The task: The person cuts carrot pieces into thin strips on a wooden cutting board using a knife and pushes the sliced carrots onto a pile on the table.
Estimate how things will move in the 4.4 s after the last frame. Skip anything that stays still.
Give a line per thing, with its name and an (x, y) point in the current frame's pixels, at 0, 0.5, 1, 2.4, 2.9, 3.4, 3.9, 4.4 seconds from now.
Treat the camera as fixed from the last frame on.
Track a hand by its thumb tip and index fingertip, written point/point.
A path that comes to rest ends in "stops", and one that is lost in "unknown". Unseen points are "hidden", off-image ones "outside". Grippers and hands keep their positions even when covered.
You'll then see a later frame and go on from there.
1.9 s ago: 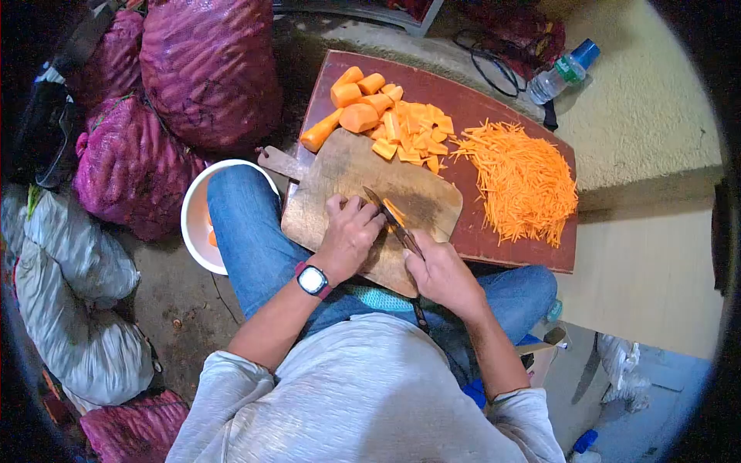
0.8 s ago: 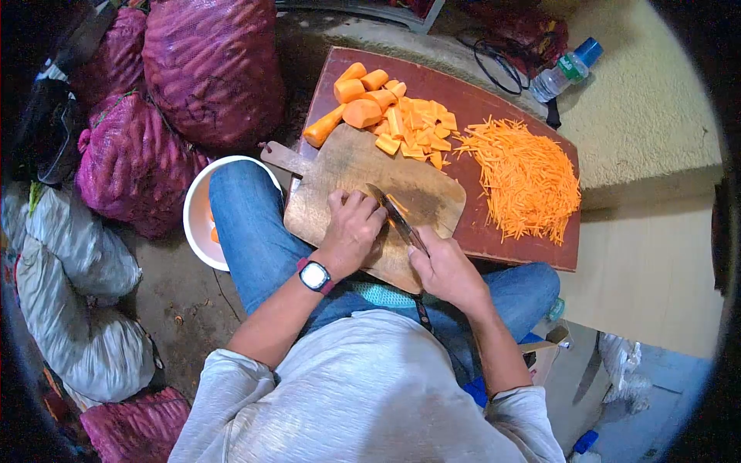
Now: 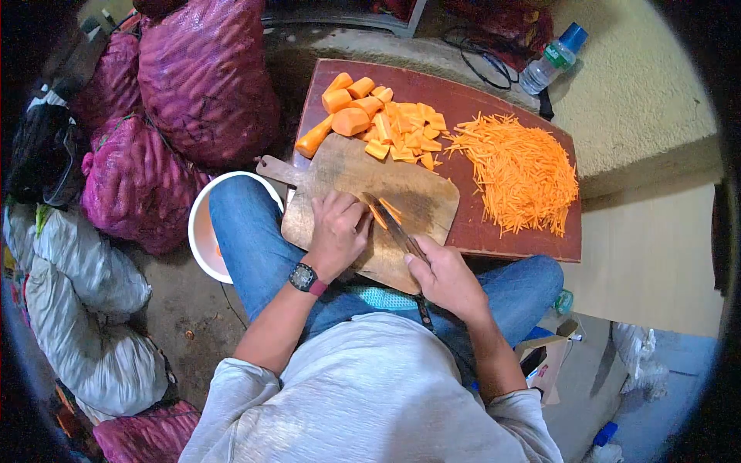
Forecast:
cleaver with wooden handle: (399, 231) (394, 228) (393, 226) (438, 197) (418, 225) stops
left hand: (368, 218)/(365, 213) (370, 221)/(371, 211) (369, 219)/(370, 212) (375, 213)/(377, 206) (373, 196)/(372, 184) (387, 166)/(385, 158) (378, 167)/(386, 151) (379, 130)/(381, 115)
right hand: (411, 258)/(410, 247) (405, 255)/(408, 244) (405, 249)/(408, 241) (455, 233)/(457, 207) (423, 258)/(417, 236) (461, 189)/(456, 187) (466, 183)/(461, 177) (440, 164)/(435, 150)

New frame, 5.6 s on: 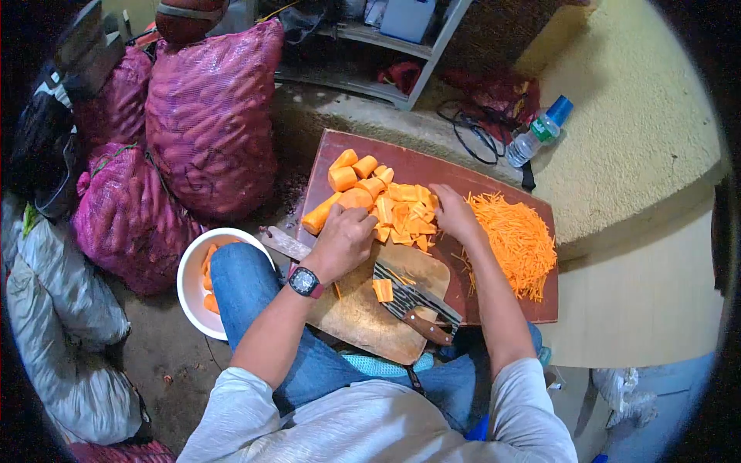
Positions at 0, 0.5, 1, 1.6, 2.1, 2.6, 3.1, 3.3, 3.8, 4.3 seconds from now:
cleaver with wooden handle: (413, 302) (413, 302) (413, 302) (415, 307) (398, 300) (443, 293) (427, 330) (412, 318) (408, 314) (402, 304)
flat carrot piece: (383, 289) (383, 289) (383, 289) (403, 278) (409, 277) (410, 278) (406, 294) stops
left hand: (369, 238)/(373, 225) (367, 244)/(374, 228) (365, 248)/(372, 232) (385, 303)/(385, 279) (368, 266)/(378, 251) (402, 297)/(400, 282) (390, 316)/(398, 300) stops
right hand: (434, 203)/(431, 188) (431, 218)/(435, 211) (436, 216)/(437, 199) (427, 308)/(430, 290) (418, 341)/(415, 313) (452, 318)/(450, 297) (438, 354)/(440, 330) (430, 359)/(433, 327) (427, 354)/(429, 323) (420, 340)/(422, 313)

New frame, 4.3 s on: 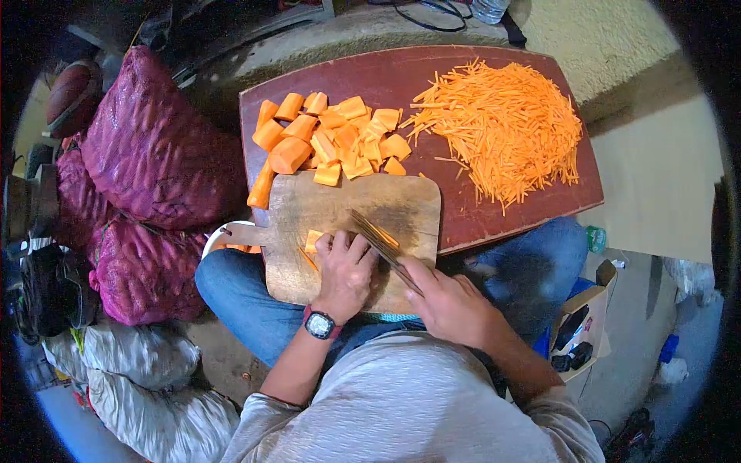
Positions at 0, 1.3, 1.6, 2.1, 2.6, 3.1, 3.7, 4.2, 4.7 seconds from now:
cleaver with wooden handle: (386, 248) (374, 251) (361, 241) (373, 260) (378, 266) (355, 249) (369, 267) (360, 258) (358, 256)
flat carrot piece: (382, 238) (377, 238) (372, 235) (371, 243) stops
left hand: (375, 264)/(378, 246) (369, 268)/(373, 248) (368, 269)/(373, 249) (365, 267)/(367, 245) (363, 271)/(365, 249) (364, 269)/(363, 251) stops
right hand: (409, 295)/(405, 259) (399, 296)/(393, 259) (388, 286)/(381, 244) (397, 303)/(389, 261) (396, 303)/(388, 268) (381, 288)/(376, 252) (391, 303)/(385, 269) (386, 289)/(377, 258) (384, 289)/(379, 255)

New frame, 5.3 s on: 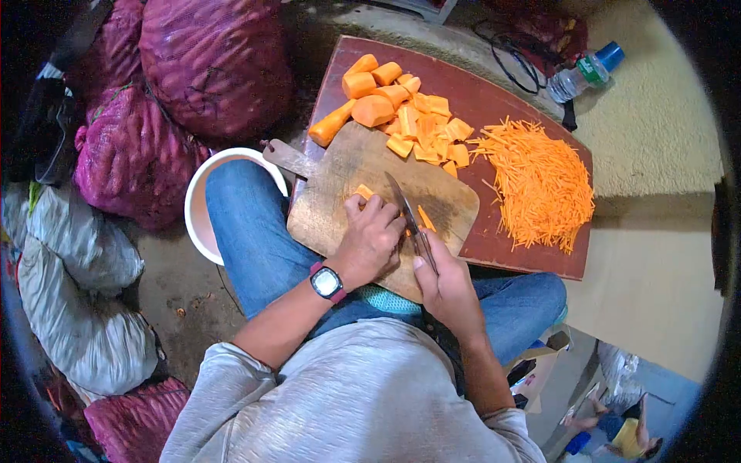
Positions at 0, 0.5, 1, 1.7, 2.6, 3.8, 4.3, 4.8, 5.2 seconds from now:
cleaver with wooden handle: (412, 222) (415, 229) (432, 222) (536, 208) (518, 229) (482, 222) (483, 222) (486, 217) (483, 208)
flat carrot piece: hidden hidden hidden hidden hidden (458, 126) (467, 128) (439, 210) (436, 212)
left hand: (395, 243)/(403, 225) (394, 243)/(399, 227) (395, 222)/(400, 214) (393, 212)/(394, 210) (509, 185)/(522, 165) (460, 135)/(463, 117) (467, 139)/(479, 113) (429, 222)/(448, 196) (432, 222)/(440, 203)
right hand: (420, 262)/(422, 234) (423, 271)/(425, 241) (440, 265)/(443, 235) (530, 230)/(536, 211) (502, 251)/(505, 222) (464, 254)/(470, 226) (465, 254)/(471, 227) (478, 250)/(480, 222) (478, 246)/(488, 218)

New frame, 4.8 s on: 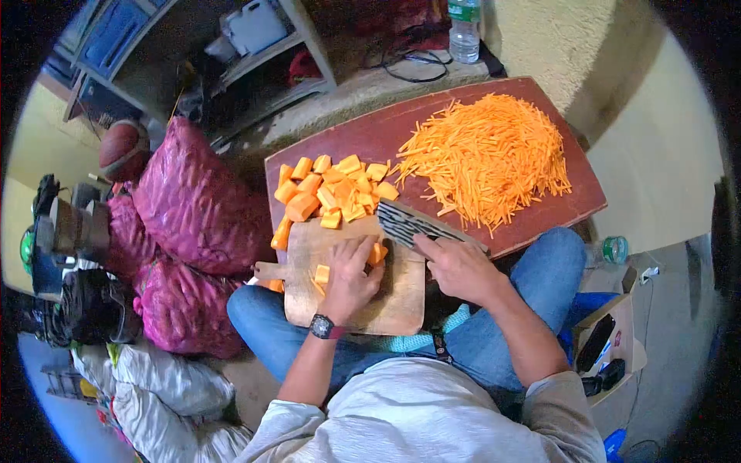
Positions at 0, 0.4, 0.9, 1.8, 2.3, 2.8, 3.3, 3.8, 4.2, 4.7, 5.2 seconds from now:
cleaver with wooden handle: (424, 230) (415, 225) (413, 222) (402, 248) (385, 288) (384, 290) (368, 281) (374, 291) (368, 288) (355, 279) (368, 294)
flat carrot piece: (377, 251) (374, 255) (372, 252) (368, 256) (360, 280) (369, 274) stops
left hand: (377, 265)/(375, 237) (377, 265)/(371, 247) (378, 266)/(372, 250) (372, 271)/(368, 257) (362, 302)/(366, 277) (362, 299)/(366, 278) (361, 298)/(368, 277) (358, 303)/(363, 284) (358, 302)/(363, 281) (355, 302)/(360, 278) (354, 304)/(357, 282)
right hand: (435, 263)/(421, 238) (430, 260)/(428, 229) (429, 257)/(425, 226) (419, 274)/(417, 242) (404, 318)/(400, 294) (400, 323)/(400, 297) (388, 316)/(387, 293) (390, 324)/(389, 301) (386, 323)/(385, 301) (374, 312)/(372, 287) (379, 324)/(380, 302)

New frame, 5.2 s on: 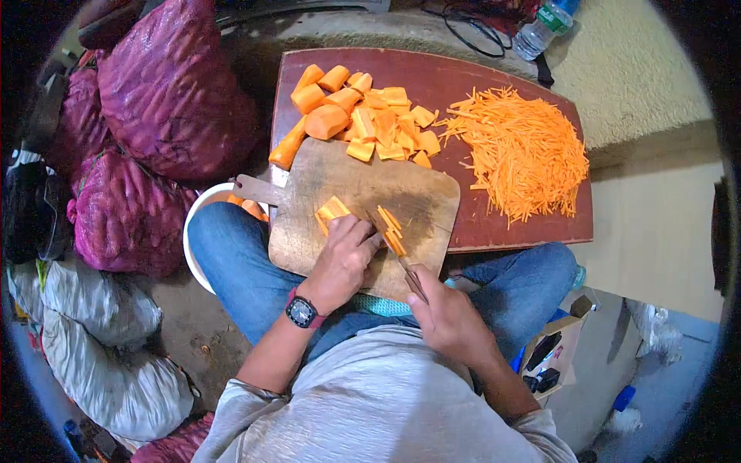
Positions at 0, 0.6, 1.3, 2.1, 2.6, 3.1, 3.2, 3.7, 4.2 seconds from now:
cleaver with wooden handle: (398, 255) (394, 249) (393, 251) (393, 251) (388, 243) (387, 244) (384, 238) (397, 273) (452, 223)
flat carrot slices: (333, 211) (333, 211) (333, 211) (333, 211) (333, 211) (333, 211) (333, 211) (339, 210) (373, 221)
left hand: (368, 259)/(380, 235) (370, 256)/(377, 234) (369, 256)/(375, 234) (366, 254)/(373, 233) (368, 254)/(373, 235) (364, 254)/(370, 236) (366, 253)/(372, 236) (342, 222)/(333, 203) (375, 240)/(370, 221)
right hand: (408, 294)/(409, 267) (406, 291)/(406, 262) (406, 288)/(404, 261) (404, 286)/(403, 260) (403, 281)/(404, 255) (400, 283)/(401, 258) (398, 275)/(398, 252) (421, 304)/(418, 281) (468, 257)/(465, 235)

